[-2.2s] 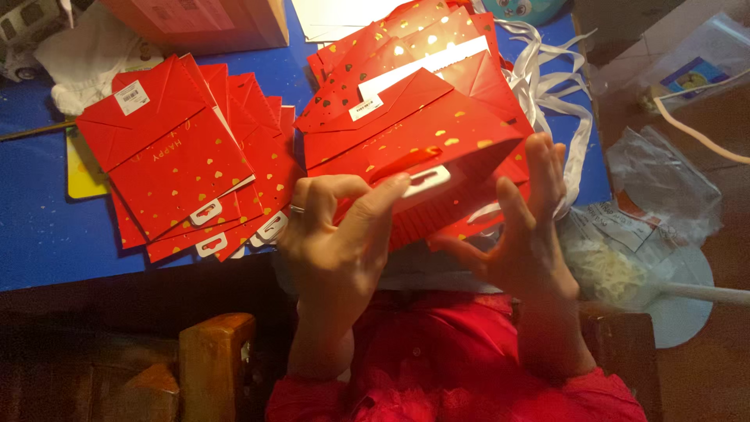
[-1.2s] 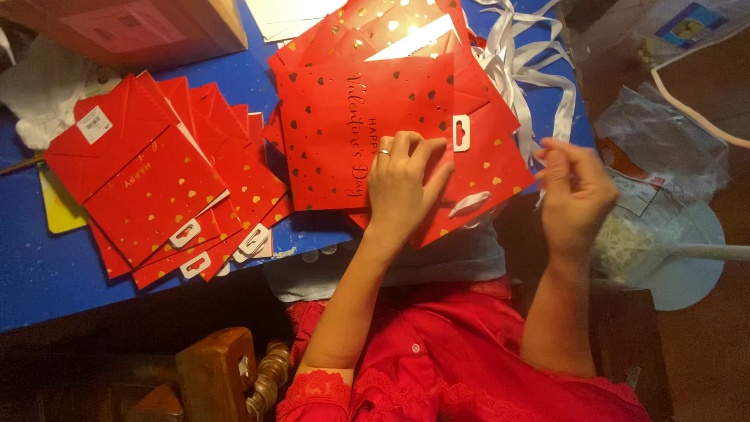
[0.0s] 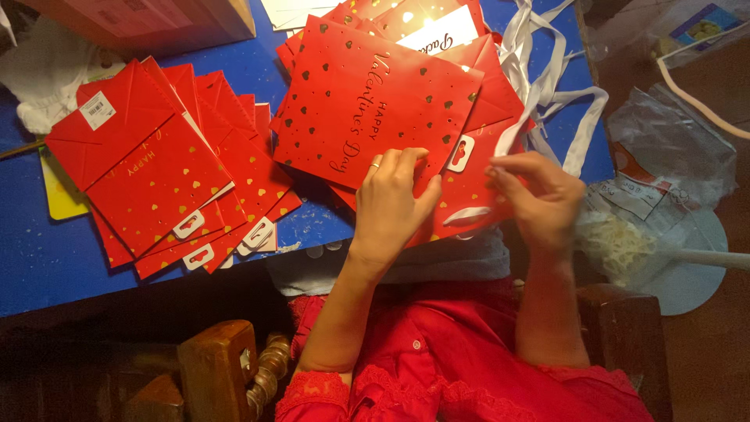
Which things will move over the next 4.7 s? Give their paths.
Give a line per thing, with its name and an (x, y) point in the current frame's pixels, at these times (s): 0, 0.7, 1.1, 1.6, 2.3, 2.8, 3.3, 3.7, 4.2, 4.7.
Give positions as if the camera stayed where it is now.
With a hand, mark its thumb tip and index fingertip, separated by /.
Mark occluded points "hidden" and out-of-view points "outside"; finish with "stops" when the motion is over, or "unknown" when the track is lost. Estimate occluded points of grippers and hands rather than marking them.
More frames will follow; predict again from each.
white ribbon: (511, 131) (504, 143) (506, 146) (507, 146) (508, 150) (416, 153) (403, 156) (405, 144) (390, 134) (377, 137)
left hand: (435, 179)/(422, 155) (408, 161)/(413, 156) (408, 161)/(413, 157) (415, 165)/(417, 151) (409, 155)/(408, 157) (399, 149)/(404, 136) (421, 160)/(417, 161) (427, 168)/(418, 159) (412, 151)/(410, 152) (417, 156)/(411, 155)
right hand: (498, 171)/(496, 159) (428, 165)/(435, 161) (431, 167)/(434, 162) (434, 167)/(440, 165) (429, 167)/(441, 163) (439, 162)/(450, 163) stops

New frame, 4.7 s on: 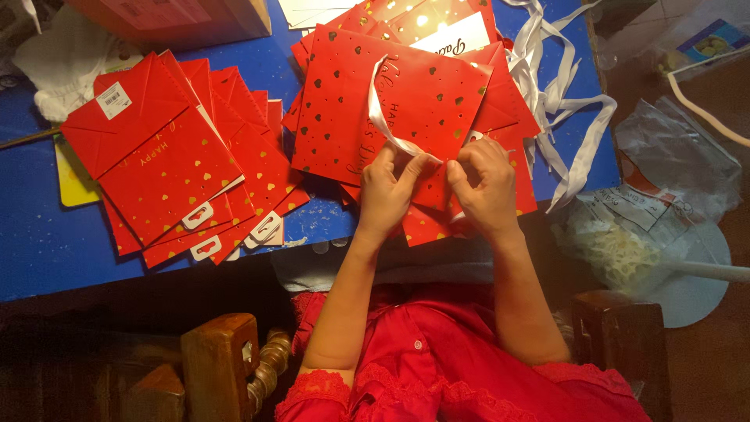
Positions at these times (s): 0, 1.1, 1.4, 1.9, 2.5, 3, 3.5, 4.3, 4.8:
white ribbon: (389, 135) (363, 139) (358, 147) (335, 157) (410, 155) (368, 161) (370, 159) (410, 164) (412, 164)
left hand: (428, 154)/(422, 153) (399, 145)/(402, 146) (323, 136)/(335, 130) (226, 154)/(224, 132) (446, 120)/(448, 105) (459, 111)/(449, 115) (455, 121)/(452, 123) (450, 115)/(446, 111) (448, 117)/(445, 112)
right hand: (449, 165)/(458, 165) (452, 164)/(456, 164) (454, 165)/(456, 165) (457, 162)/(458, 159) (473, 147)/(483, 112) (471, 147)/(489, 109) (464, 149)/(475, 111) (481, 113)/(482, 113) (461, 124)/(463, 111)

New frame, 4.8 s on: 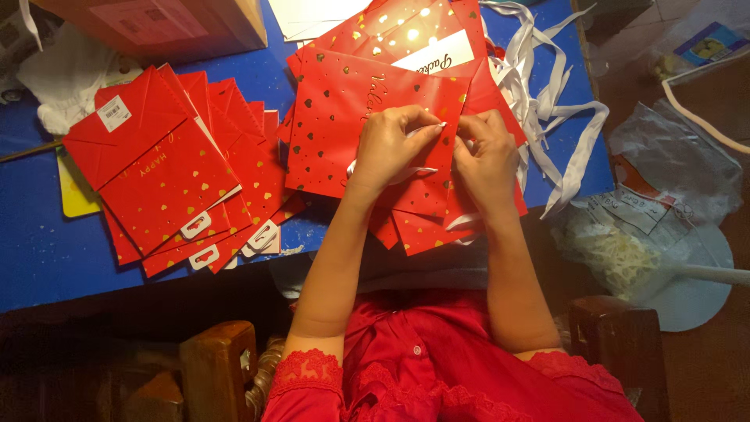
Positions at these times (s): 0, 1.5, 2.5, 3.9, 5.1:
red Valentine's gift bag with gold hearts: (377, 129) (379, 135) (380, 136) (379, 137) (406, 86)
white ribbon: (404, 173) (411, 174) (476, 132) (512, 135) (454, 141)
left hand: (438, 128)/(436, 122) (434, 137)/(434, 134) (428, 133)/(438, 128) (460, 164)/(437, 107) (448, 176)/(453, 148)
right hand: (452, 134)/(453, 121) (465, 139)/(470, 124) (500, 124)/(483, 116) (580, 121)/(557, 103) (427, 228)/(415, 206)

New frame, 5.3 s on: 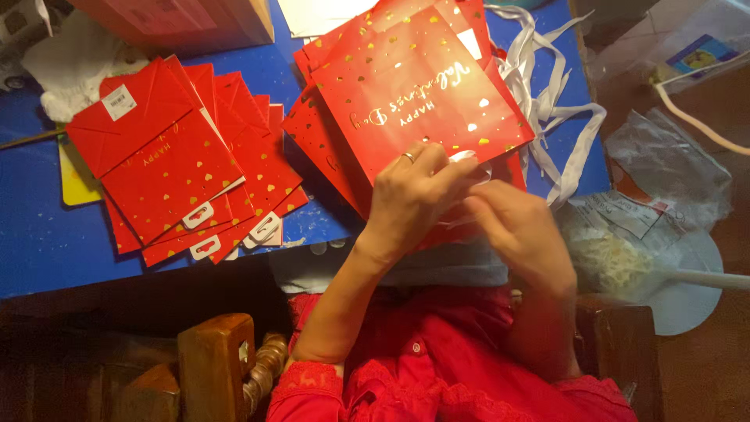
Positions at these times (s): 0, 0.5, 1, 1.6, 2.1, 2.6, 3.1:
red Valentine's gift bag with gold hearts: (420, 100) (416, 115) stops
white ribbon: (462, 158) (455, 177) stops
red gift bag with barcode sticker: (155, 150) (155, 150) (136, 158) (193, 124) (449, 105) (480, 112) (490, 114)
left hand: (469, 184)/(469, 163) (367, 181)/(370, 165) (217, 201)/(171, 180) (193, 145)/(195, 152) (463, 124)/(461, 139) (472, 127)/(469, 146) (477, 129)/(475, 147)

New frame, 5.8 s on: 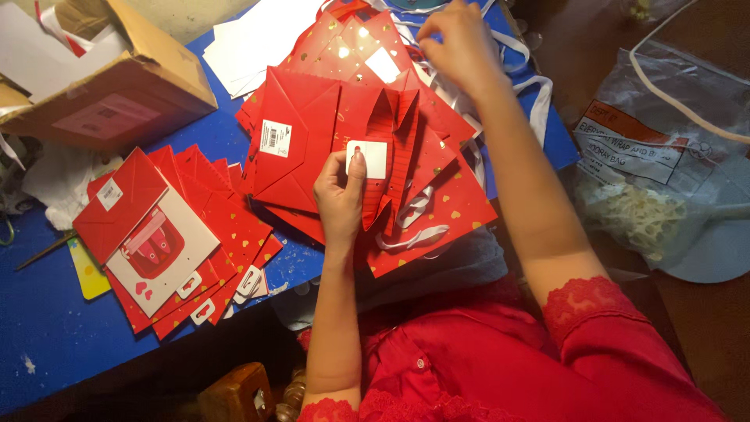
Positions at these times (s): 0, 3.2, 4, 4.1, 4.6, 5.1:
red gift bag with barcode sticker: (328, 147) (282, 168) stops
bunch of red ribbons: (349, 9) (359, 36) (406, 41) (414, 84) (427, 133) (427, 133)
single red ribbon: hidden hidden hidden hidden (373, 79) (361, 138)
left hand: (359, 154)/(365, 157) (315, 176)/(326, 175) (317, 178)/(326, 179) (319, 178)/(326, 179) (321, 178)/(328, 180) (315, 179)/(323, 183)

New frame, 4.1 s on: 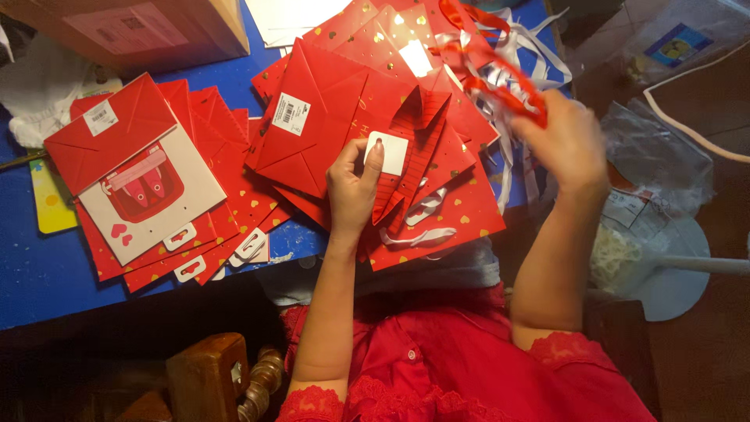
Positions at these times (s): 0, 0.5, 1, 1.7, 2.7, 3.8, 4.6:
bunch of red ribbons: (498, 73) (514, 121) stops
single red ribbon: hidden (458, 58) (451, 110) (389, 181) (388, 179) (387, 180) (394, 180)
left hand: (379, 145)/(381, 149) (380, 145)/(383, 151) (375, 145)/(376, 152) (373, 145)/(376, 157) (377, 179)/(375, 161) (383, 175)/(384, 173) (388, 180)/(387, 175)
right hand: (515, 119)/(536, 99) (464, 54)/(466, 38) (454, 94)/(451, 89) (392, 185)/(390, 175) (407, 183)/(404, 170) (410, 186)/(405, 174) (416, 189)/(410, 182)

